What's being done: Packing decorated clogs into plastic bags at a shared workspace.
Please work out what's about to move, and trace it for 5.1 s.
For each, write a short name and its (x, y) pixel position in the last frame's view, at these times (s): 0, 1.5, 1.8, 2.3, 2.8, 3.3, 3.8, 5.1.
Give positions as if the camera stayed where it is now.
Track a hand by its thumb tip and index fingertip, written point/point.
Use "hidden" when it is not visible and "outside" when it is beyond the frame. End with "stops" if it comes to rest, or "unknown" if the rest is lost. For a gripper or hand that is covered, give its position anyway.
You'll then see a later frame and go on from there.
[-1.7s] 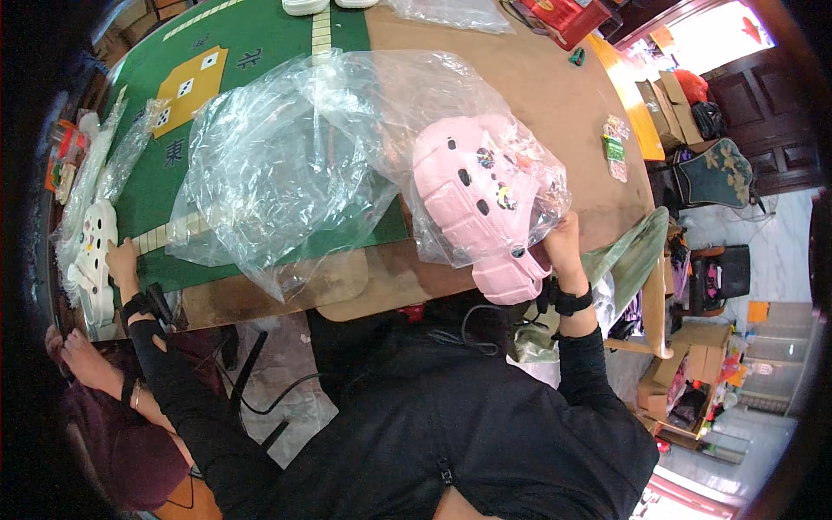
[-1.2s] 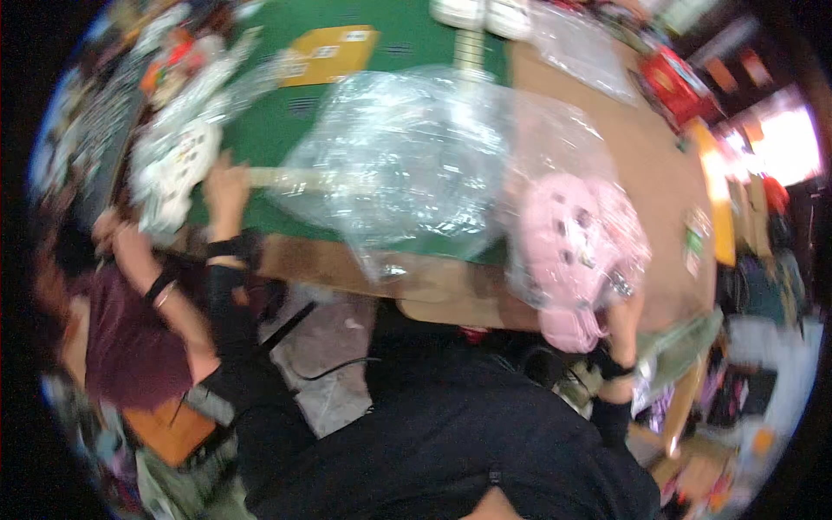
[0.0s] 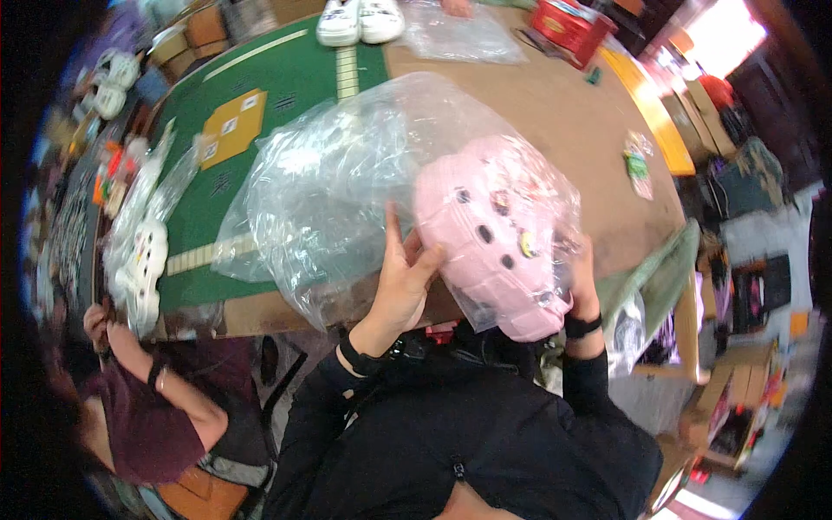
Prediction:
pair of pink decorated clogs: (498, 231) (513, 229) (545, 199) (485, 224) (485, 220) (485, 208) (485, 214) (495, 169)
clear plastic bag: (481, 188) (493, 176) (537, 158) (496, 164) (494, 172) (482, 178) (480, 187) (469, 193)
left hand: (439, 244)/(397, 204) (448, 261)/(420, 224) (415, 246)/(390, 219) (488, 264)/(470, 216) (496, 277)/(500, 257) (457, 264)/(456, 245) (420, 248)/(416, 236) (421, 277)/(417, 263)
right hand: (544, 250)/(541, 226) (564, 243)/(573, 225) (587, 224)/(596, 204) (519, 237)/(519, 216) (522, 221)/(524, 199) (531, 259)/(544, 214) (517, 297)/(527, 253) (502, 257)/(503, 239)

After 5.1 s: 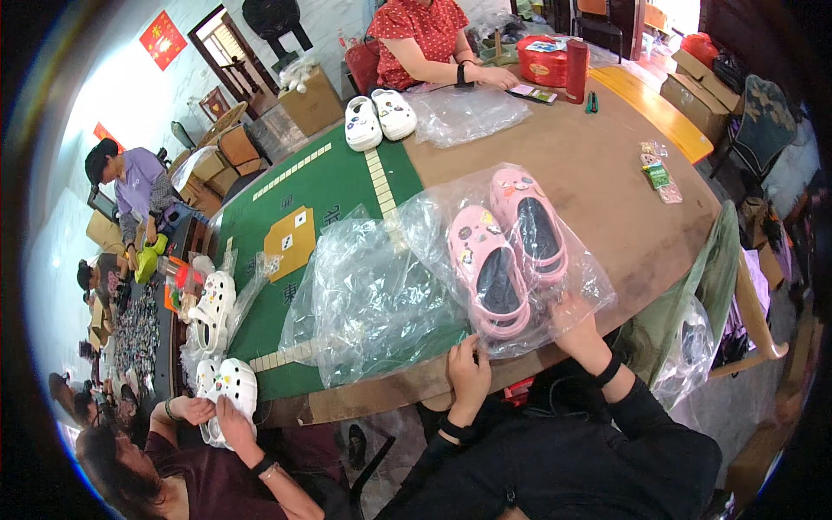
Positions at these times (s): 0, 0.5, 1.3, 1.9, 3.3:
pair of pink decorated clogs: (508, 251) (508, 251) (508, 251) (508, 251) (488, 236)
left hand: (482, 349)/(476, 337) (483, 351)/(478, 341) (483, 360)/(491, 346) stops
right hand: (552, 312)/(549, 295) (523, 350)/(518, 340) (510, 340)/(491, 312) (503, 329)/(484, 310) (545, 302)/(544, 281)

